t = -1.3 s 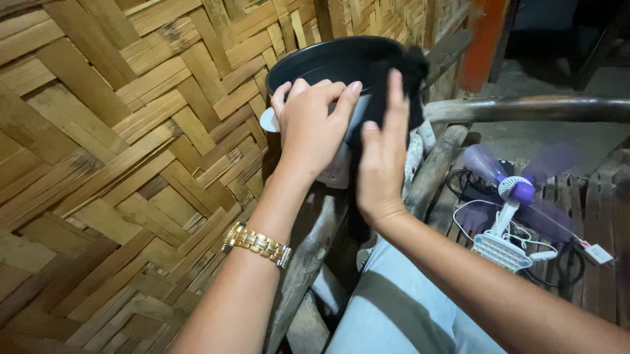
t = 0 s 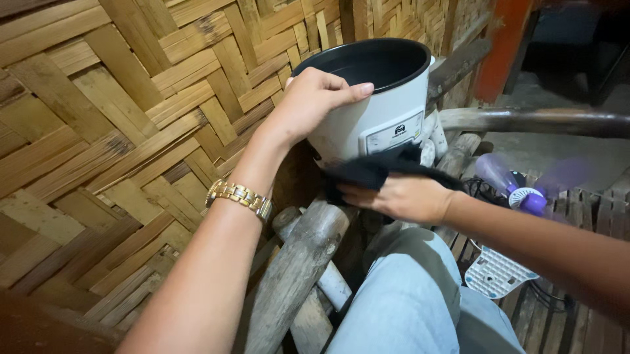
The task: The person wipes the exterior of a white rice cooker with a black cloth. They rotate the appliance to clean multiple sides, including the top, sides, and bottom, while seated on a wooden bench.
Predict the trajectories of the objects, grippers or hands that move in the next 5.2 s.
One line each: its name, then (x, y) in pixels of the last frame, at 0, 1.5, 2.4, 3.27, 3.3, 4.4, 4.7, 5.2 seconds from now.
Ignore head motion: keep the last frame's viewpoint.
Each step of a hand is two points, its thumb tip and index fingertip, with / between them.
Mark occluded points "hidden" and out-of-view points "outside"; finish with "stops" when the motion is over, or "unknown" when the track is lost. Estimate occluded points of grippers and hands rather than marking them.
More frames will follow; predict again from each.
black cloth: (379, 169) (436, 95) (424, 100) (413, 117) (415, 118) (389, 153) (402, 143) (419, 143)
left hand: (370, 90)/(354, 107) (386, 93)/(361, 106) (388, 94)/(355, 104) (384, 92)/(353, 107) (384, 92)/(352, 107) (397, 96)/(360, 107) (404, 90)/(369, 108) (378, 114)/(382, 93)
right hand: (375, 199)/(339, 193) (452, 23)/(428, 40) (452, 47)/(441, 47) (452, 51)/(446, 46) (452, 50)/(444, 48) (392, 151)/(420, 133) (417, 112)/(429, 93) (441, 79)/(423, 80)

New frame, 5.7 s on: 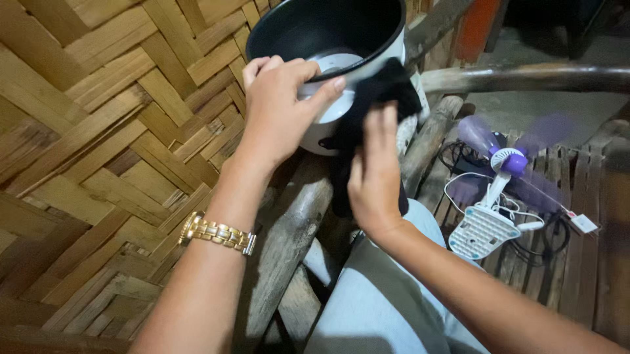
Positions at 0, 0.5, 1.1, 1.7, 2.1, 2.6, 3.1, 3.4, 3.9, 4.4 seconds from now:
black cloth: (366, 118) (375, 126) (373, 116) (360, 86) (360, 98) (335, 113) (340, 112) (362, 146) (376, 141) (379, 131)
left hand: (344, 84)/(324, 81) (330, 62)/(317, 84) (335, 65)/(317, 94) (333, 68)/(325, 83) (313, 97)/(318, 72) (309, 92)/(314, 89) (330, 81)/(338, 71) (336, 79)/(340, 68) (340, 80)/(341, 69) (331, 92)/(320, 84)
right hand: (360, 151)/(373, 103) (377, 163)/(388, 108) (386, 102)/(401, 58) (370, 113)/(368, 39) (365, 124)/(356, 71) (341, 141)/(323, 112) (344, 146)/(321, 125) (366, 131)/(343, 107) (384, 124)/(388, 69) (392, 129)/(377, 88)

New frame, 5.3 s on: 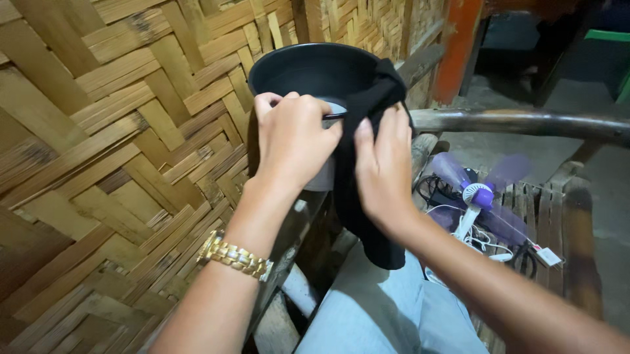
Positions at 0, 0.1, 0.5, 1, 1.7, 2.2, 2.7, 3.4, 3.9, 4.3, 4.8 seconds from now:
white rice cooker: (319, 113) (321, 113) (314, 120) (322, 121) (305, 115) (302, 114) (302, 114) (303, 116) (300, 114) (310, 118) (311, 116)
black cloth: (362, 152) (362, 157) (384, 132) (390, 134) (356, 156) (341, 167) (366, 120) (356, 129) (346, 121) (352, 130) (340, 132)
left hand: (342, 120)/(334, 116) (352, 119)/(336, 116) (378, 111)/(355, 122) (362, 138)/(325, 119) (340, 97)/(322, 119) (341, 94)/(322, 119) (342, 82)/(306, 119) (328, 124)/(322, 103) (337, 109)/(315, 92) (353, 113)/(331, 118) (324, 71)/(346, 66)
right hand: (364, 126)/(378, 103) (377, 104)/(386, 94) (401, 64)/(399, 82) (400, 51)/(399, 71) (357, 147)/(369, 139) (336, 171)/(350, 137) (336, 151)/(318, 113) (331, 51)/(343, 85) (348, 45)/(344, 61) (349, 97)/(394, 74) (331, 137)/(345, 87)

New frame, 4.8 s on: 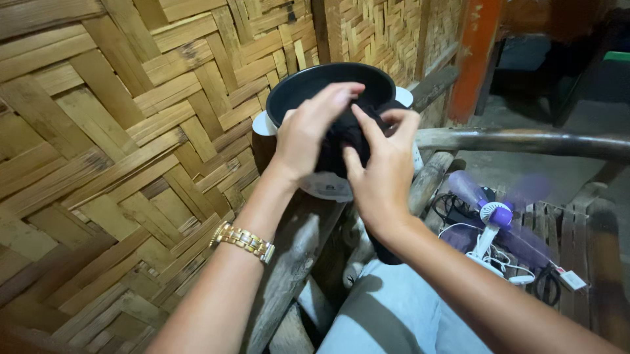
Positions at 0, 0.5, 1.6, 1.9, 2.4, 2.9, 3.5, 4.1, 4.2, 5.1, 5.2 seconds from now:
black cloth: (354, 143) (368, 172) (368, 184) (355, 188) (341, 193) (352, 182) (318, 162) (348, 157) (352, 156) (351, 168) (349, 169)
left hand: (342, 91)/(361, 87) (368, 144)/(374, 109) (399, 135)/(388, 117) (380, 150)/(364, 129) (362, 156)/(335, 135) (382, 144)/(350, 135) (280, 96)/(275, 88) (317, 104)/(278, 92) (331, 125)/(287, 108) (366, 162)/(342, 119) (369, 169)/(366, 124)
right hand: (346, 147)/(359, 104) (391, 90)/(395, 110) (386, 105)/(387, 90) (388, 107)/(384, 91) (385, 107)/(385, 103) (383, 104)/(385, 100) (389, 107)/(390, 102) (391, 107)/(390, 99) (392, 108)/(389, 99) (391, 109)/(398, 104) (387, 106)/(392, 103)

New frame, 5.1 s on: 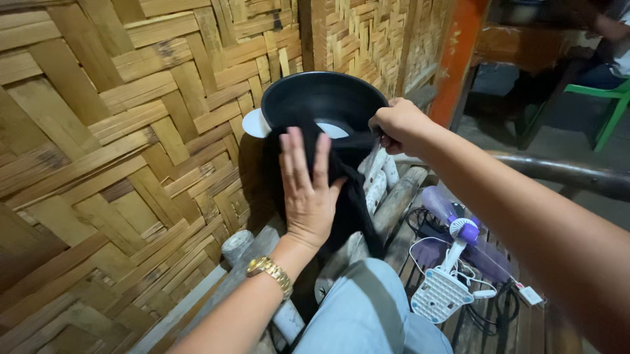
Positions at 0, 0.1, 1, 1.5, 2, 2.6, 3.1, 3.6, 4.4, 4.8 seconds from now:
white rice cooker: (325, 138) (322, 137) (319, 141) (320, 144) (328, 148) (317, 148) (306, 147) (309, 146) (304, 146) (311, 147)
black cloth: (330, 182) (329, 183) (336, 188) (364, 203) (403, 202) (418, 193) (376, 136) (375, 142) (378, 165) (386, 154)
left hand: (345, 175)/(323, 132) (348, 183)/(346, 139) (343, 161)/(340, 128) (328, 165)/(297, 149) (351, 130)/(322, 119) (344, 77)/(314, 80) (332, 57)/(308, 79) (338, 54)/(312, 70) (334, 54)/(311, 69) (333, 47)/(313, 73)
right hand: (373, 124)/(380, 120) (370, 121)/(374, 118) (350, 153)/(379, 130) (378, 167)/(385, 170) (415, 157)/(417, 158) (438, 136)/(442, 138) (342, 110)/(352, 89) (348, 104)/(358, 83) (330, 157)/(332, 129) (349, 101)/(357, 81)

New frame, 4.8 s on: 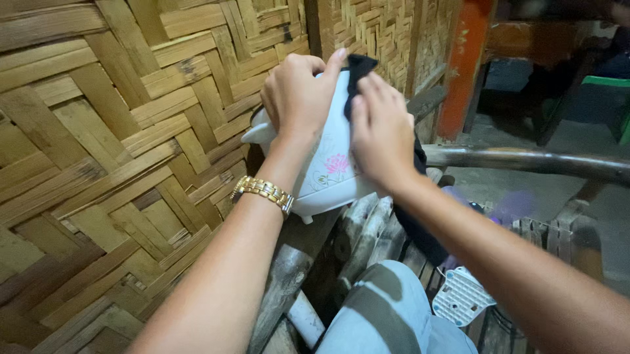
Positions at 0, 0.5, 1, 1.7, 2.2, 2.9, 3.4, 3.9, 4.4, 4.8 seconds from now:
black cloth: (394, 148) (397, 149) (377, 168) (393, 142) (396, 155) (397, 151) (414, 154) (410, 163) (399, 128) (395, 119)
left hand: (339, 53)/(321, 77) (341, 55)/(323, 72) (336, 58)/(319, 75) (349, 62)/(330, 79) (342, 62)/(323, 79) (342, 66)/(334, 67) (284, 67)/(291, 102) (310, 66)/(312, 105) (290, 66)/(297, 104) (282, 67)/(292, 105)
right hand: (356, 100)/(362, 82) (367, 109)/(373, 90) (342, 171)/(335, 141) (358, 102)/(373, 78) (350, 114)/(364, 90) (334, 125)/(357, 95) (341, 106)/(358, 81) (355, 110)/(366, 91) (331, 102)/(334, 75) (321, 93)/(322, 65)

